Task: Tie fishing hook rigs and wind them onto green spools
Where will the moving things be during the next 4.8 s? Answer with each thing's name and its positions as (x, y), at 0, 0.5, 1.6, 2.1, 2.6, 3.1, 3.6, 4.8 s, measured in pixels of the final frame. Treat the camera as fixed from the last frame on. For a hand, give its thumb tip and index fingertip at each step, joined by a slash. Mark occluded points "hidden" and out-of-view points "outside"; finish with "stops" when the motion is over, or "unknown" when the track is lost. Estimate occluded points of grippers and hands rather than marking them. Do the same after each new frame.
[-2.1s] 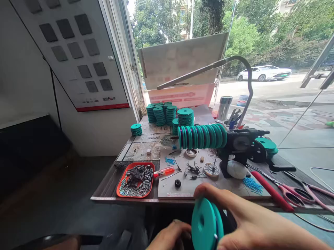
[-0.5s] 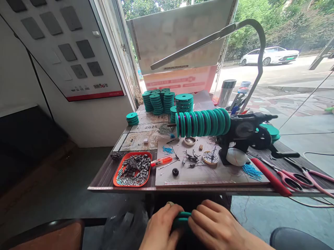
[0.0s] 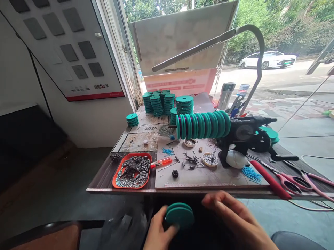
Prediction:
green foam spool: (180, 216) hidden hidden (186, 211) stops
small bundle of blue line stoppers: (171, 142) (171, 142) hidden (165, 216) (166, 222) stops
left hand: (179, 227)/(176, 219) (181, 219)/(181, 221) (166, 123)/(164, 126) (172, 218)/(170, 224) (172, 220)/(170, 230) (174, 223)/(169, 233) (174, 225)/(172, 232) (172, 224)/(172, 233)
right hand: (217, 201)/(216, 208) (184, 214)/(191, 220) (185, 211)/(186, 212) (185, 221)/(189, 225) (184, 231)/(182, 237) (183, 231)/(181, 239) stops

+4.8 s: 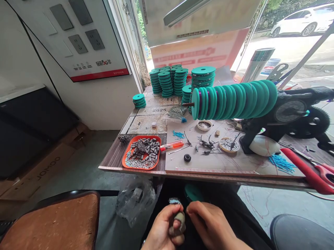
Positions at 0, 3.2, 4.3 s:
small bundle of blue line stoppers: (175, 202) (184, 124) (184, 124)
right hand: (192, 210)/(191, 218) (188, 205)/(192, 212) (184, 205)/(185, 215)

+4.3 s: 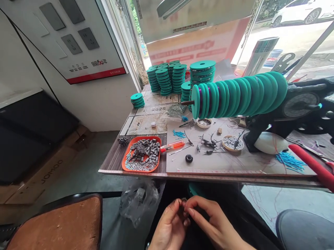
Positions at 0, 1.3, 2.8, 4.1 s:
left hand: (179, 202)/(181, 202) (179, 201)/(182, 202) (186, 203)/(186, 210) (190, 198)/(191, 202)
right hand: (187, 209)/(189, 220) (187, 210)/(189, 220) (187, 210)/(187, 218) (192, 202)/(192, 212)

